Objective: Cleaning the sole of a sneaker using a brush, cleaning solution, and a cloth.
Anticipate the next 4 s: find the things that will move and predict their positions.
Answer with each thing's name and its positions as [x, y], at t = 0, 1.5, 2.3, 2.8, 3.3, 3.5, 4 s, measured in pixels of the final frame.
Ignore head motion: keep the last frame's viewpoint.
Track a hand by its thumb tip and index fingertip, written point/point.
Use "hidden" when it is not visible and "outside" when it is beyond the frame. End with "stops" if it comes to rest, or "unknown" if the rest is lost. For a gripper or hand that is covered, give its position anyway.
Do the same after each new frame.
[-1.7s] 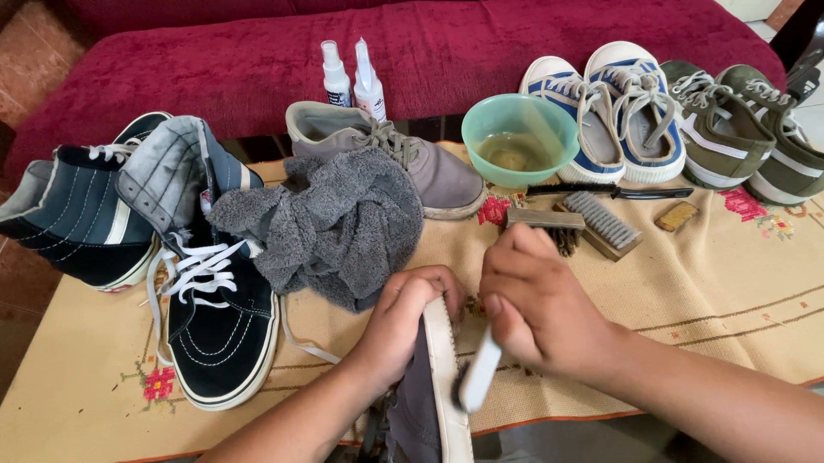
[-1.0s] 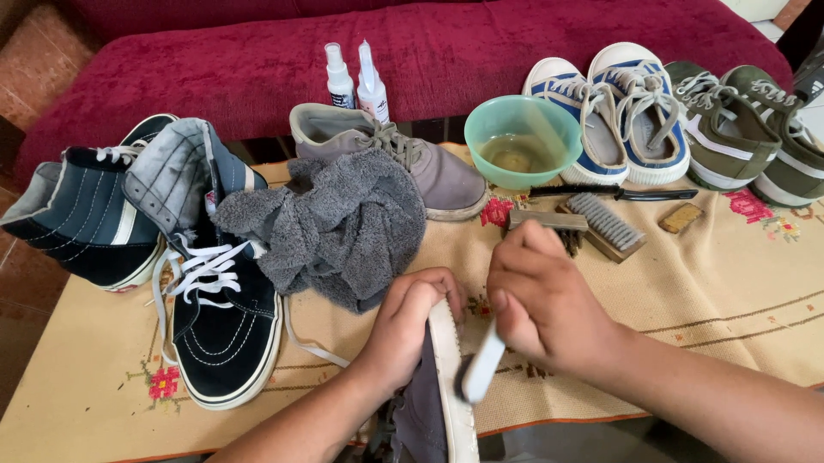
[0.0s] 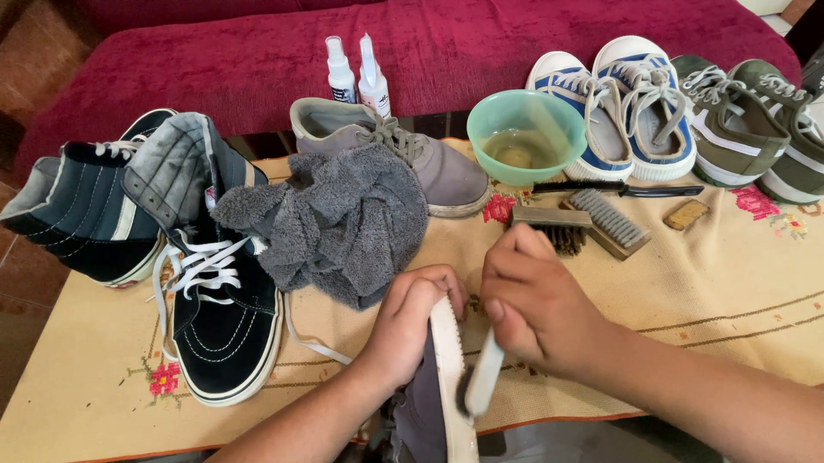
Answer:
gray-purple sneaker with N logo and white sole: [431, 399] [438, 399] [436, 411] [438, 413] [432, 415] [439, 416] [443, 414]
white-handled brush with dark bristles: [489, 364] [493, 333] [495, 372] [492, 333] [490, 405] [497, 356] [497, 339]
left hand: [444, 288]/[457, 318] [444, 289]/[458, 317] [472, 285]/[459, 337] [473, 283]/[464, 337] [472, 282]/[450, 328] [471, 283]/[461, 333] [475, 283]/[444, 324]
right hand: [489, 308]/[498, 317] [495, 276]/[501, 295] [493, 303]/[502, 312] [494, 284]/[503, 297] [488, 334]/[494, 334] [494, 297]/[503, 307] [499, 285]/[507, 304]

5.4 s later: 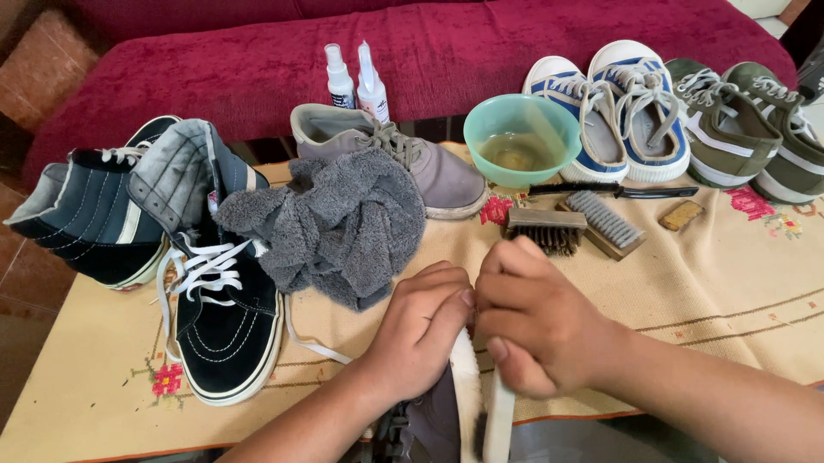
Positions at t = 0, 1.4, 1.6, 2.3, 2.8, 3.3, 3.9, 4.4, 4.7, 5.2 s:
gray-purple sneaker with N logo and white sole: [440, 412] [442, 410] [439, 415] [436, 412] [436, 413] [441, 413] [442, 407] [438, 403] [439, 406] [428, 393]
white-handled brush with dark bristles: [500, 412] [496, 346] [502, 419] [496, 375] [506, 438] [501, 378] [499, 345] [494, 338] [498, 377] [497, 336]
left hand: [471, 285]/[451, 324] [468, 288]/[452, 326] [470, 288]/[456, 328] [465, 285]/[459, 332] [468, 287]/[453, 328] [468, 287]/[459, 330] [465, 284]/[461, 331] [458, 278]/[457, 328] [463, 283]/[460, 330] [456, 256]/[452, 311]
right hand: [488, 341]/[503, 338] [493, 293]/[506, 301] [490, 341]/[499, 339] [497, 313]/[505, 316] [492, 370]/[495, 362] [497, 316]/[503, 322] [499, 293]/[507, 308] [496, 286]/[501, 305] [491, 316]/[496, 327] [502, 282]/[506, 300]

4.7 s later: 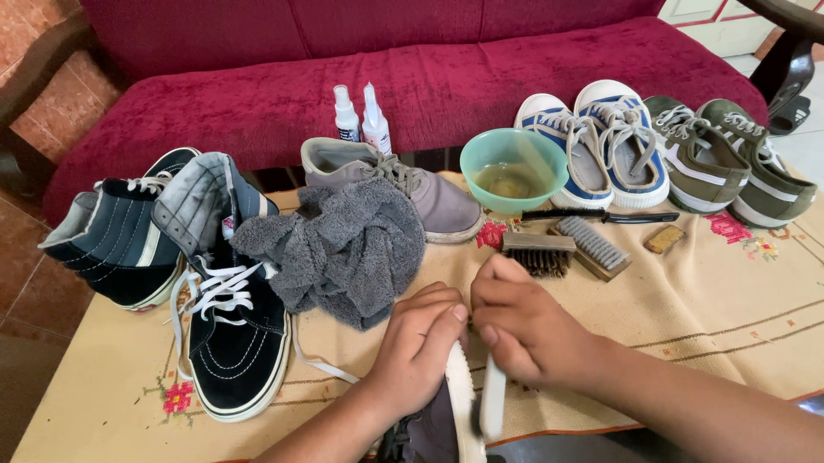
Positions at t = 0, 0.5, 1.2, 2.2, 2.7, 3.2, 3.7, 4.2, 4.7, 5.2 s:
gray-purple sneaker with N logo and white sole: [438, 419] [428, 406] [430, 387] [432, 389] [432, 388] [428, 389] [429, 389] [430, 390] [436, 393] [440, 392]
white-handled brush with dark bristles: [493, 388] [492, 350] [485, 324] [487, 375] [489, 318] [484, 317] [489, 392] [490, 371] [493, 381] [495, 315]
left hand: [460, 301]/[457, 346] [452, 275]/[450, 327] [465, 258]/[465, 303] [473, 261]/[464, 299] [472, 262]/[471, 307] [470, 261]/[469, 305] [470, 260]/[455, 297] [468, 260]/[471, 303] [471, 260]/[462, 304] [473, 260]/[469, 305]
right hand: [484, 331]/[491, 342] [495, 298]/[500, 317] [481, 267]/[486, 294] [486, 308]/[491, 315] [496, 271]/[498, 293] [491, 269]/[496, 296] [484, 323]/[494, 332] [482, 304]/[494, 322] [482, 311]/[494, 326] [499, 261]/[509, 282]

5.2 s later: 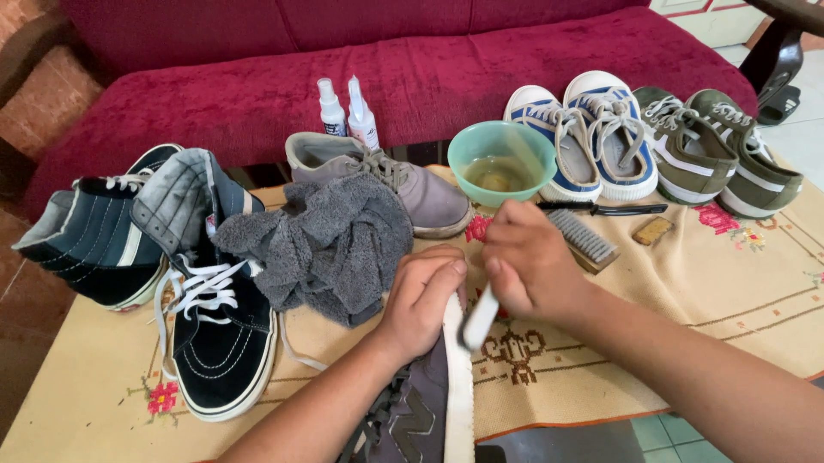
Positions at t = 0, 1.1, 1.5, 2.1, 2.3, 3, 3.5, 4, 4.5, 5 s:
white-handled brush with dark bristles: [483, 313] [481, 377] [480, 346] [486, 425] [479, 298] [485, 398] [482, 374] [480, 324] [473, 303] [474, 321]
right hand: [486, 258]/[497, 279] [478, 314]/[486, 322] [480, 290]/[488, 311] [473, 347]/[482, 353] [490, 258]/[493, 282] [475, 326]/[485, 333] [474, 306]/[481, 321] [484, 275]/[491, 293] [486, 260]/[490, 286] [482, 273]/[490, 297]

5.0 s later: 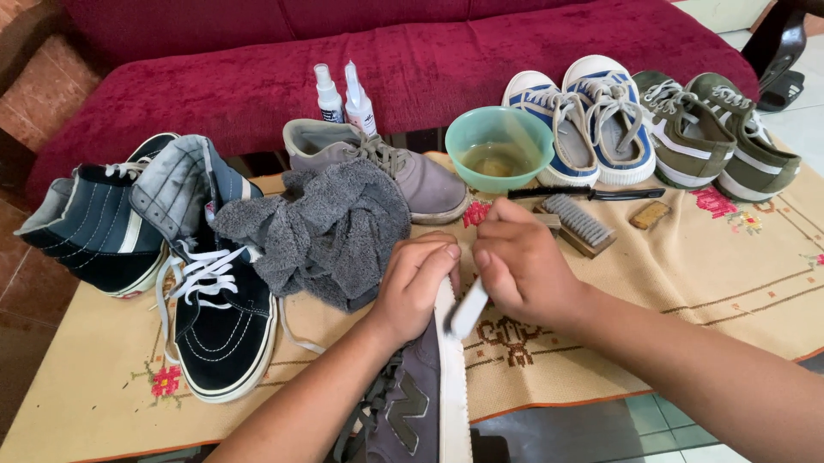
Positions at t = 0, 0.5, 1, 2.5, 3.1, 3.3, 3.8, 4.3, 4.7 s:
white-handled brush with dark bristles: [472, 304] [483, 341] [483, 356] [479, 358] [484, 325] [480, 327] [474, 339] [478, 288] [470, 308]
right hand: [479, 256]/[488, 281] [479, 281]/[487, 303] [485, 292]/[490, 307] [469, 294]/[480, 311] [479, 270]/[485, 292] [478, 269]/[483, 293] [471, 287]/[465, 303] [483, 245]/[485, 275] [478, 265]/[481, 288]

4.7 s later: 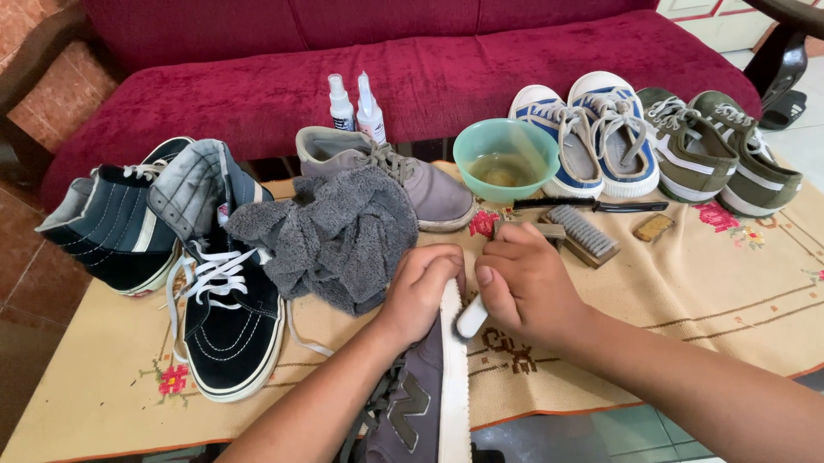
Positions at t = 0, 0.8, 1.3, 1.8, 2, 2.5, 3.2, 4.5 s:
white-handled brush with dark bristles: [474, 314] [479, 388] [475, 370] [475, 368] [468, 315] [470, 324] [472, 331] [467, 285]
right hand: [482, 271]/[485, 294] [471, 330]/[490, 330] [464, 316]/[480, 321] [466, 314]/[481, 324] [475, 273]/[485, 297] [474, 280]/[492, 299] [474, 285]/[486, 307] [480, 252]/[489, 285]

